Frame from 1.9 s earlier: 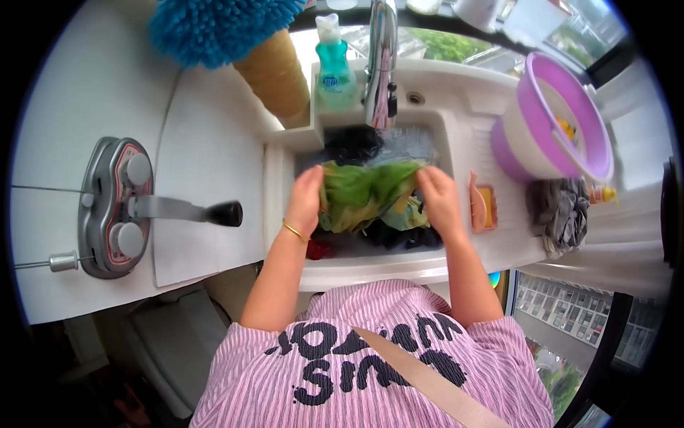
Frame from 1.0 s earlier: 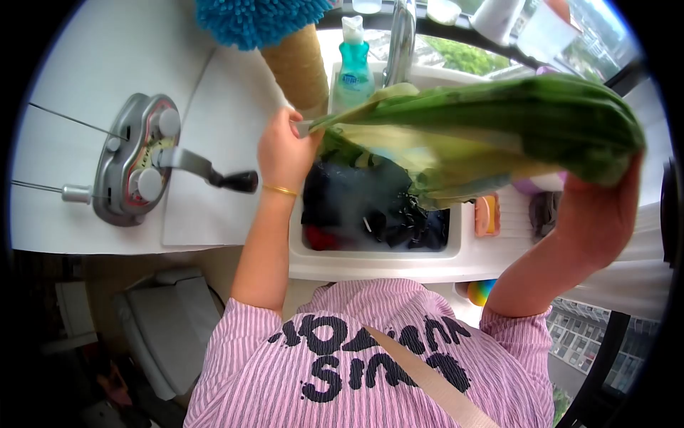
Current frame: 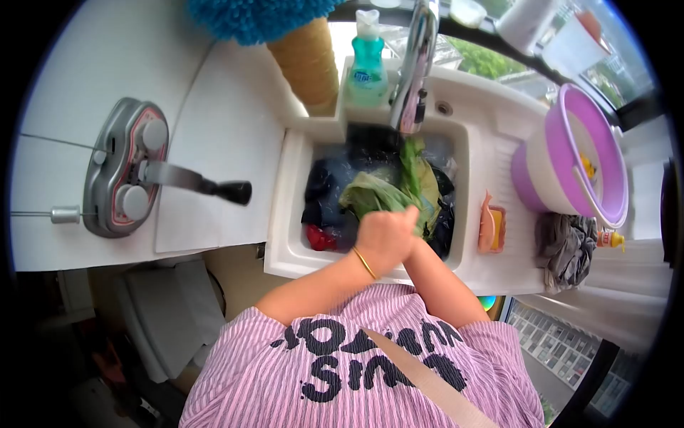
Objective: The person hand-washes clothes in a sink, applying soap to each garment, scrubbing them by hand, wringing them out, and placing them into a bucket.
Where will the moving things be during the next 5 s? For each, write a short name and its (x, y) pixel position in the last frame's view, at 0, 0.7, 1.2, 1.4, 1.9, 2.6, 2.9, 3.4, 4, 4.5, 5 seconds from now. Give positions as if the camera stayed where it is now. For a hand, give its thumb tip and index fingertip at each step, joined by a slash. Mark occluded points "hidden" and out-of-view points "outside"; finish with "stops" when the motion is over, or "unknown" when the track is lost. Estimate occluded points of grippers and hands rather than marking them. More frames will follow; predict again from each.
green and yellow patterned garment: (398, 193) (371, 197) (428, 169) (444, 167) (399, 180) (395, 191) (391, 188) (398, 178) (383, 194) (385, 179) (371, 176)
yellow soap bar: (497, 228) (497, 228) (497, 228) (497, 228) (497, 228) (494, 215) (510, 217) (382, 191) (421, 186) (430, 193) (513, 205)
left hand: (412, 232)/(406, 221) (338, 157)/(350, 177) (319, 89)/(322, 134) (288, 58)/(320, 99) (349, 143)/(361, 141) (357, 167)/(353, 167) (348, 164)/(344, 167) (347, 176)/(369, 179) (393, 164)/(413, 165) (421, 175)/(419, 157) (399, 178)/(387, 144)
right hand: (374, 201)/(365, 195) (391, 220)/(382, 210) (553, 156)/(550, 160) (618, 168)/(618, 160) (507, 152)/(511, 144) (488, 219)/(497, 204) (503, 223)/(512, 204) (376, 197)/(383, 175) (414, 182)/(423, 175) (425, 180)/(430, 175) (509, 191)/(511, 187)

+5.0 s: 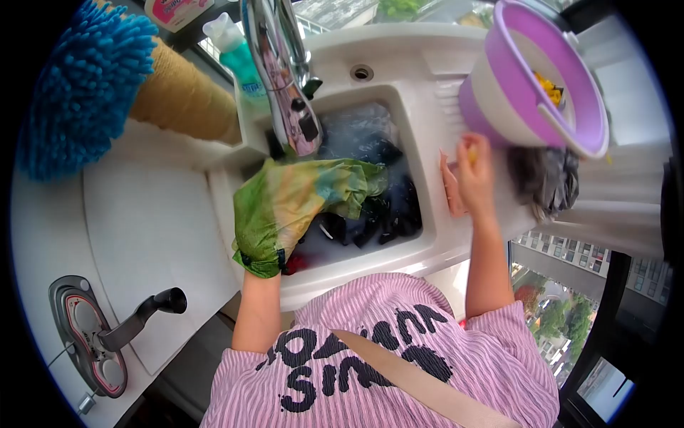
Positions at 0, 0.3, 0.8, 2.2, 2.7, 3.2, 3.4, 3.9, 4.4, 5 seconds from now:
green and yellow patterned garment: (291, 205) (286, 207) (289, 202) (300, 182) (301, 189) (317, 185) (317, 187) (308, 196) (315, 186) (311, 188)
yellow soap bar: (472, 156) (462, 167) (456, 165) stops
left hand: (321, 194)/(296, 160) (317, 197)/(289, 162) (266, 188)/(279, 171) (313, 182)/(324, 182) (302, 189)/(314, 186) (304, 174)/(309, 174) (301, 177)/(302, 177) (299, 182)/(308, 179) (296, 176)/(292, 177) (297, 170)/(302, 175)
right hand: (461, 147)/(464, 139) (458, 155)/(466, 142) (359, 181)/(353, 173) (308, 188)/(317, 187) (294, 231)/(300, 225) (336, 176)/(341, 152) (343, 168)/(351, 159) (299, 182)/(311, 183) (341, 168)/(346, 157) (327, 192)/(326, 190)

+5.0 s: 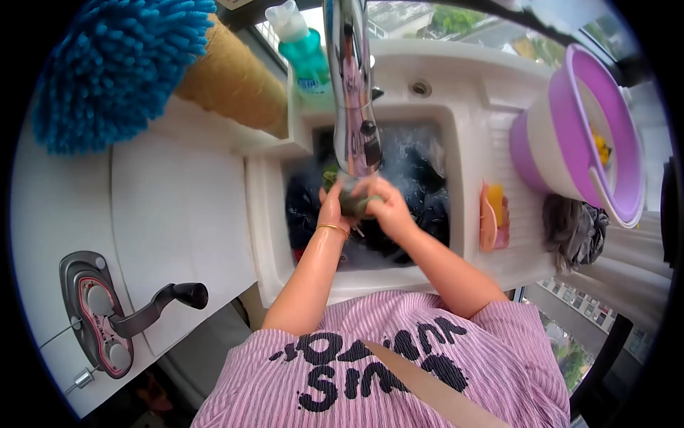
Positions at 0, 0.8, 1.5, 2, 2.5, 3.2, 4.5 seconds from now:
green and yellow patterned garment: (351, 198) (359, 204) (336, 244) (324, 217) (326, 225) (358, 244) (359, 206)
left hand: (339, 176)/(342, 182) (356, 204)/(351, 206) (278, 223)/(333, 216) (259, 174)/(278, 170) (394, 258)/(393, 213) (357, 218)/(352, 231) (290, 210)/(308, 204)
right hand: (367, 207)/(366, 205) (377, 202)/(378, 194) (370, 230)/(363, 217) (388, 233)/(382, 197) (384, 247)/(381, 237) (384, 250)/(388, 229) (496, 206)/(501, 180)

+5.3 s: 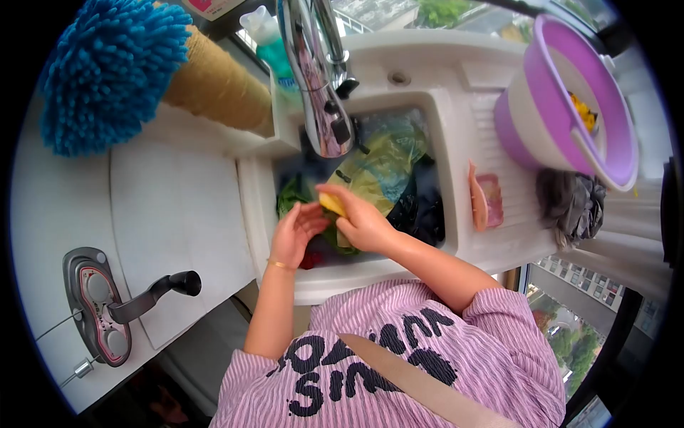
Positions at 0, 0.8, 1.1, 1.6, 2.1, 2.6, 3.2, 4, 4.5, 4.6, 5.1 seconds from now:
green and yellow patterned garment: (358, 182) (332, 221) (333, 229) (328, 217) (321, 209) (328, 205) (308, 217) (336, 208) (336, 194) (333, 200) (310, 211)
yellow soap bar: (332, 203) (345, 187) (382, 160) (498, 201) (487, 197) stops
left hand: (296, 202)/(320, 199) (362, 205)/(360, 182) (323, 195)/(359, 180) (301, 181)/(340, 167) (287, 169)/(338, 162) (296, 175)/(337, 162) (340, 169)/(354, 185) (349, 199)/(355, 197) (292, 168)/(313, 169) (310, 171)/(328, 172) (328, 188)/(338, 193)
right hand: (337, 219)/(318, 188) (344, 197)/(346, 178) (370, 160)/(372, 149) (499, 173)/(497, 165) (386, 181)/(370, 162) (343, 172)/(357, 164) (330, 197)/(343, 199) (339, 158)/(349, 167) (375, 174)/(365, 165) (350, 180)/(342, 171) (319, 202)/(329, 201)

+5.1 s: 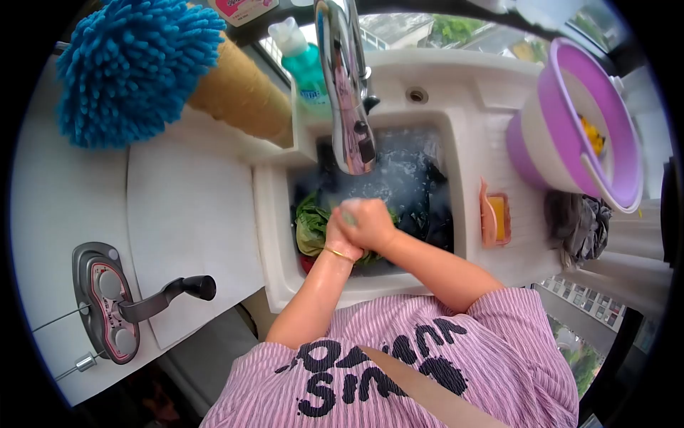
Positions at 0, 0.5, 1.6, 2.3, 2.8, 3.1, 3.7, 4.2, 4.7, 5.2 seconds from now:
green and yellow patterned garment: (326, 225) (359, 215) (341, 227) (337, 225) (372, 200) (377, 197) (366, 208) (371, 202) (372, 212) (367, 202)
left hand: (344, 203)/(354, 208) (373, 219)/(371, 201) (363, 202)/(377, 207) (361, 203)/(373, 209) (363, 188)/(351, 179) (365, 214)/(354, 209) (343, 202)/(330, 201) (339, 174)/(361, 183) (351, 185)/(365, 195) (334, 196)/(324, 190)
right hand: (336, 217)/(346, 216) (355, 166)/(353, 144) (365, 204)/(370, 199) (366, 184)/(376, 187) (383, 176)/(373, 167) (398, 187)/(390, 173) (390, 186)/(391, 176) (365, 194)/(377, 195) (368, 185)/(381, 193) (403, 180)/(411, 170)

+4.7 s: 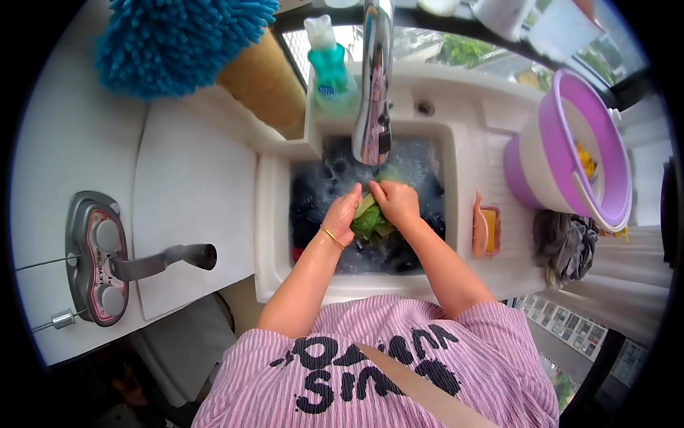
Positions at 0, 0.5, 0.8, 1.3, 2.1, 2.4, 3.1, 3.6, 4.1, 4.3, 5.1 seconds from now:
green and yellow patterned garment: (371, 212) (373, 197) (375, 200) (374, 199) (363, 189) (376, 188) (373, 202) (389, 211) (386, 192) (382, 202) (351, 214)
left hand: (355, 184)/(366, 195) (341, 188)/(332, 182) (356, 208)/(350, 203) (352, 224)/(349, 222) (240, 184)/(276, 131) (361, 197)/(361, 187) (353, 212)/(351, 207) (304, 138)/(349, 117) (375, 212)/(370, 188) (371, 225)/(368, 209) (345, 184)/(362, 186)
right hand: (371, 186)/(381, 195) (410, 179)/(417, 172) (390, 209)/(396, 202) (391, 220)/(390, 219) (480, 160)/(471, 134) (389, 189)/(393, 184) (393, 210)/(398, 206) (456, 204)/(461, 108) (398, 201)/(394, 192) (398, 213)/(393, 202) (326, 243)/(353, 243)

